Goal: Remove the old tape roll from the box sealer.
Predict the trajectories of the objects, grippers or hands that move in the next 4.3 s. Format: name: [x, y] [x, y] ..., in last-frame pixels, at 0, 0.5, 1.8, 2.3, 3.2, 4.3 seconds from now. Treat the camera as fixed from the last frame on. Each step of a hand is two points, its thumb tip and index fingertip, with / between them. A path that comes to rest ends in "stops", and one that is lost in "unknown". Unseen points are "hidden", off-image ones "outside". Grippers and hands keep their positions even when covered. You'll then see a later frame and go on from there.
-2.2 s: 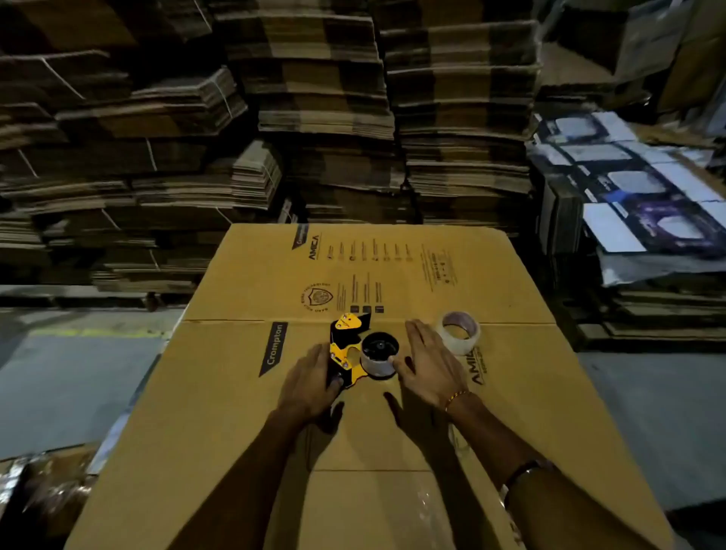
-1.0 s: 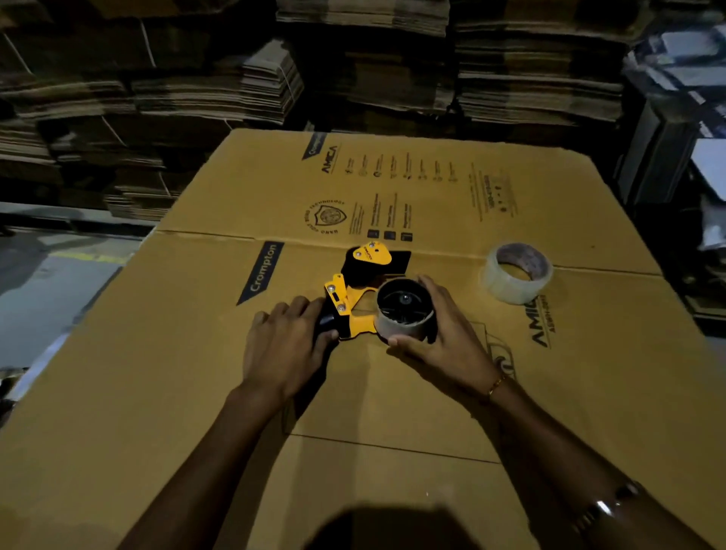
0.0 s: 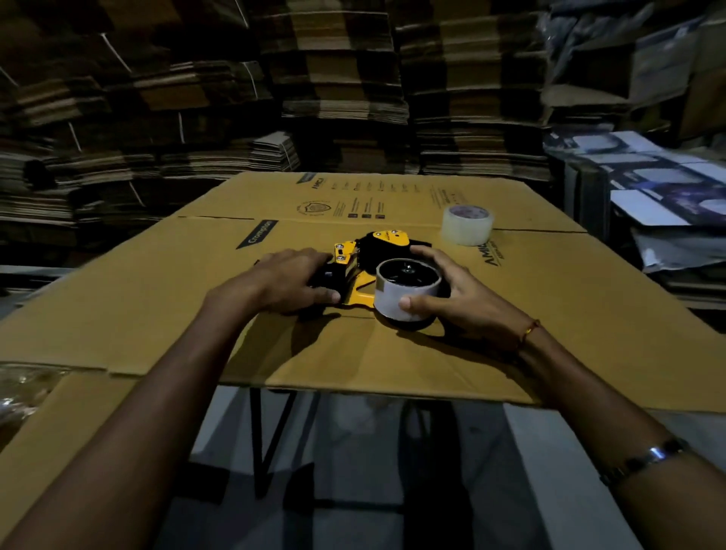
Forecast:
yellow and black tape dispenser: [354, 276] [353, 279] [361, 282] [362, 280] [370, 261] [368, 257]
nearly empty tape roll: [407, 290] [405, 298] [413, 301] [415, 292] [425, 275] [441, 258]
left hand: [338, 290]/[333, 252] [355, 289]/[332, 248] [380, 306]/[351, 245] [383, 307]/[351, 248] [370, 294]/[339, 283] [381, 291]/[335, 276]
right hand: [402, 303]/[408, 250] [401, 314]/[419, 253] [401, 316]/[419, 258] [394, 308]/[421, 256] [400, 300]/[443, 232] [411, 276]/[453, 222]

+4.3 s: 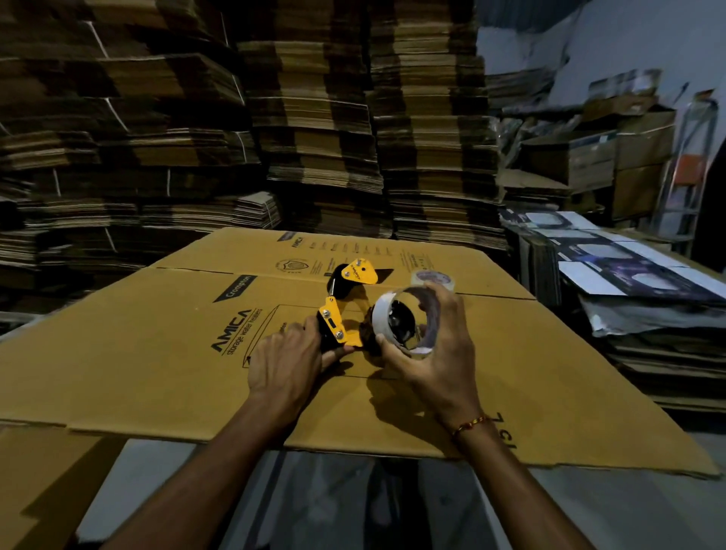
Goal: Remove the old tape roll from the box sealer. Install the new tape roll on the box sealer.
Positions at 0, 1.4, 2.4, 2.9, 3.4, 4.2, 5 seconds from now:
yellow and black tape dispenser: [341, 316] [318, 315] [311, 306] stops
nearly empty tape roll: [405, 322] [502, 338] [508, 339] stops
full clear tape roll: [433, 284] [433, 284] [426, 288] [411, 304] [394, 334] [417, 353] [391, 346]
left hand: [353, 349]/[310, 333] [324, 321]/[291, 311] [367, 339]/[366, 307] [365, 310]/[355, 283] [406, 356]/[375, 305] [402, 344]/[405, 327] [405, 372]/[380, 345]
right hand: [380, 337]/[417, 290] [490, 341]/[512, 308] [423, 294]/[427, 283] [434, 299]/[420, 315] [424, 337]/[409, 350] [449, 348]/[434, 329] [426, 351]/[423, 353]

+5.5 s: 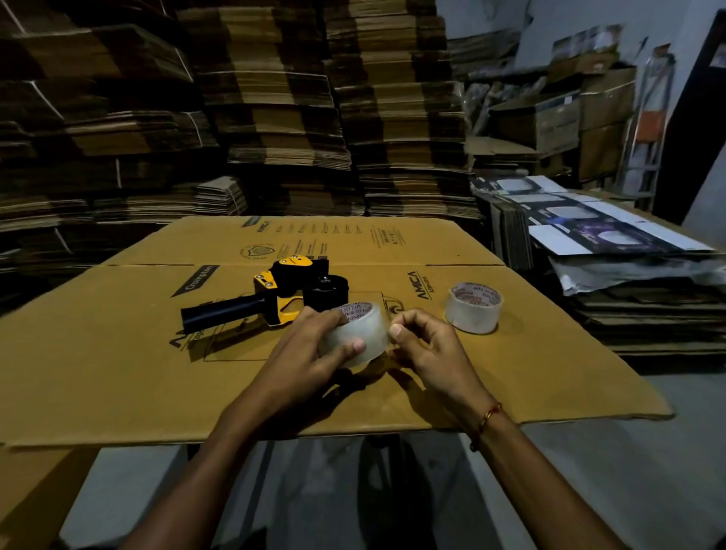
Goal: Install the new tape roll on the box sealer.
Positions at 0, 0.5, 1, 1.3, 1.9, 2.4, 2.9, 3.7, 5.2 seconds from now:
yellow and black tape dispenser: [273, 296] [273, 296] [273, 296] [273, 296] [273, 296] [273, 296] [273, 296] [281, 297] [316, 308]
full clear tape roll: [355, 332] [355, 321] [383, 324] [381, 335] [372, 323] [387, 324] [373, 328] [349, 248] [369, 322]
left hand: [363, 343]/[354, 330] [344, 308]/[353, 314] [363, 318]/[331, 290] [342, 329]/[347, 312] [330, 306]/[334, 307] [341, 320]/[349, 301] [329, 313]/[333, 315] [277, 286]/[250, 263] [311, 336]/[287, 297]
right hand: [391, 326]/[388, 332] [387, 314]/[392, 289] [366, 366]/[388, 274] [375, 384]/[379, 279] [388, 333]/[378, 307] [412, 282]/[379, 312] [401, 289]/[368, 316] [339, 264]/[365, 225] [359, 364]/[379, 275]

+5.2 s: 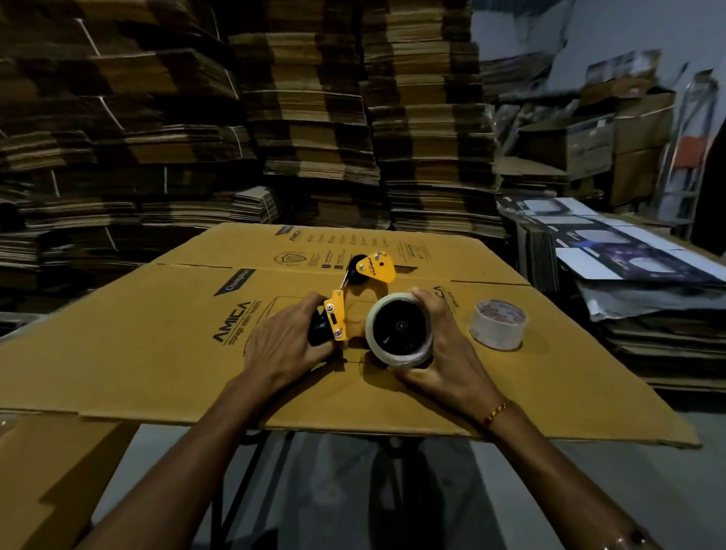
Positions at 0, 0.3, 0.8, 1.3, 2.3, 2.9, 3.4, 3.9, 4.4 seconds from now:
yellow and black tape dispenser: [347, 314] [348, 314] [347, 315] [347, 315] [341, 319] [364, 331] [357, 332] [354, 337] [374, 340]
full clear tape roll: [399, 330] [401, 326] [397, 323] [396, 326] [393, 328] [392, 312] [386, 302] [377, 304] [359, 307]
left hand: [343, 340]/[323, 302] [348, 340]/[325, 300] [345, 342]/[323, 303] [347, 340]/[325, 304] [352, 339]/[325, 309] [382, 343]/[361, 351] [324, 316]/[341, 286] [341, 332]/[339, 301] [367, 339]/[340, 327]
right hand: [388, 368]/[411, 287] [395, 365]/[413, 286] [391, 361]/[406, 282] [387, 362]/[402, 291] [381, 330]/[397, 286] [399, 321]/[402, 294] [365, 328]/[363, 311] [373, 336]/[360, 348] [383, 331]/[384, 317]

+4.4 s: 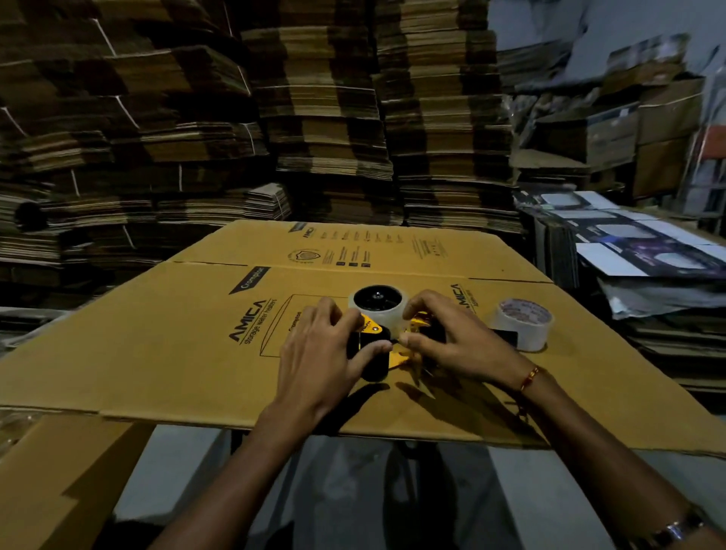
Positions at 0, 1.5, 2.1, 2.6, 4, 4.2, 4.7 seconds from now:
yellow and black tape dispenser: [395, 342] [398, 346] [406, 337] [404, 338] [410, 334] [414, 333] [416, 334]
full clear tape roll: [378, 307] [370, 308] [361, 317] [361, 316] [376, 315] stops
left hand: [387, 341]/[358, 328] [384, 312]/[362, 308] [401, 346]/[365, 315] [385, 345]/[361, 306] [414, 355]/[391, 294] [418, 357]/[398, 298] [417, 356]/[397, 301]
right hand: [403, 333]/[404, 318] [393, 314]/[408, 303] [420, 318]/[408, 288] [393, 323]/[397, 319] [414, 337]/[418, 342] [419, 342]/[423, 347] [430, 359]/[439, 361]

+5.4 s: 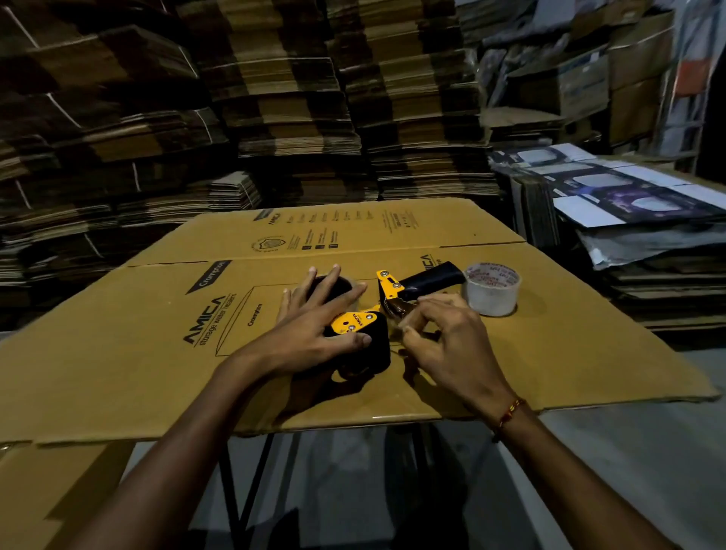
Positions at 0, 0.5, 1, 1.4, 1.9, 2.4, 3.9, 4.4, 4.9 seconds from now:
yellow and black tape dispenser: [372, 314] [376, 312] [376, 293] stops
left hand: [366, 339]/[367, 283] [366, 335]/[379, 292] [389, 309]/[386, 276] [379, 328]/[378, 282] [366, 317]/[379, 282] [368, 314]/[375, 281] [363, 320]/[383, 290] [363, 316]/[381, 289] [365, 327]/[365, 326]
right hand: [403, 329]/[407, 335] [421, 346]/[432, 355] [421, 313]/[428, 321] [420, 313]/[425, 323] [426, 320]/[429, 329] [428, 341]/[437, 353] [369, 335]/[363, 331] [350, 357]/[356, 336] [351, 359]/[356, 333]

